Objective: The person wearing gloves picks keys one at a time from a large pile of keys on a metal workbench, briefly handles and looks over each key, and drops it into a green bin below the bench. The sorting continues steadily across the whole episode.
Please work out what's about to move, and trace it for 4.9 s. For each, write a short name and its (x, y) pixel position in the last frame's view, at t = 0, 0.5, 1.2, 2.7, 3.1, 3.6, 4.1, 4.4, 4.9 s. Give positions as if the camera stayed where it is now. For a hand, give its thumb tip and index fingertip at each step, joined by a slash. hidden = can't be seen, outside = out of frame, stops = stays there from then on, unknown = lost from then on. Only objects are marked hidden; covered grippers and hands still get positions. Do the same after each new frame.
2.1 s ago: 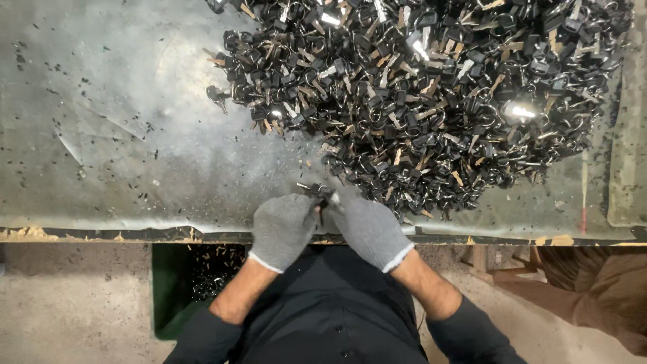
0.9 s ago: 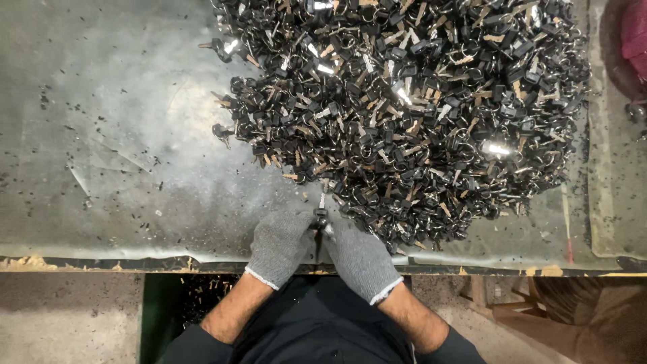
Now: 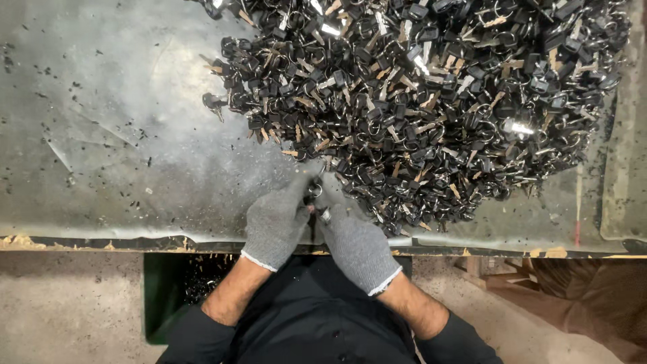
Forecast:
black-headed keys on a ring: (315, 187) (319, 183) (316, 172) (320, 178) stops
small metal hand tool: (325, 215) hidden hidden (319, 199) (326, 196) (324, 191) (325, 196) (326, 199) (328, 204)
left hand: (308, 209)/(307, 178) (302, 201)/(307, 189) (305, 189)/(306, 182) (303, 199)/(310, 184) (305, 199)/(311, 186) (310, 200)/(311, 186) (303, 203)/(311, 183) (305, 203)/(315, 188) (309, 203)/(307, 196)
right hand: (322, 222)/(333, 176) (327, 210)/(330, 194) (335, 194)/(337, 174) (324, 208)/(334, 192) (323, 208)/(335, 201) (329, 203)/(338, 178) (335, 210)/(334, 193) (326, 215)/(330, 204) (337, 214)/(340, 194)

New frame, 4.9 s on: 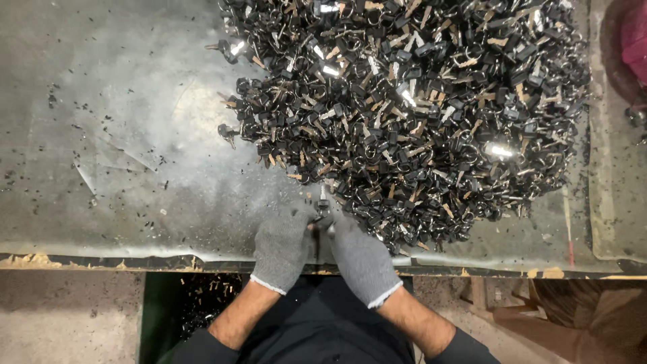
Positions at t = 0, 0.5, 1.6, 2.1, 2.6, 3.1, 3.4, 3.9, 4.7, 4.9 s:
small metal hand tool: (330, 230) (322, 231) (338, 227) (334, 225) (330, 222) (327, 220) (325, 212) (327, 211) (324, 222) (325, 223)
left hand: (311, 229)/(310, 221) (306, 231)/(318, 214) (314, 216)/(316, 206) (310, 224)/(313, 214) (310, 225)/(313, 214) (310, 227)/(314, 212) (308, 222)/(312, 206) (307, 225)/(312, 205) (311, 233)/(307, 233) (310, 233)/(307, 229)
right hand: (339, 239)/(341, 220) (324, 238)/(330, 226) (335, 245)/(346, 234) (333, 229)/(339, 223) (329, 228)/(339, 224) (329, 229)/(339, 226) (329, 225)/(337, 221) (327, 225)/(337, 217) (325, 235)/(336, 222) (335, 231)/(342, 223)

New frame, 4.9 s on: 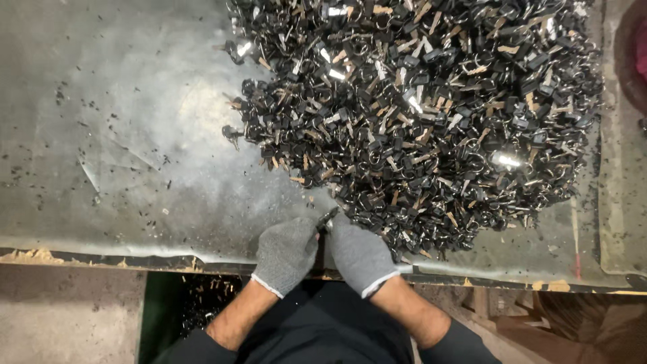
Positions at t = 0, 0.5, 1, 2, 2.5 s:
black-headed keys on a ring: (327, 217) (244, 276) hidden hidden hidden
small metal hand tool: (329, 225) (332, 239) (332, 241) (334, 245) (353, 260)
left hand: (313, 235)/(311, 231) (259, 278)/(262, 262) (365, 314)/(379, 280) (314, 190)/(297, 174) (314, 241)/(310, 225)
right hand: (338, 234)/(346, 227) (330, 244)/(343, 231) (337, 254)/(342, 233) (326, 253)/(341, 227) (329, 266)/(340, 246)

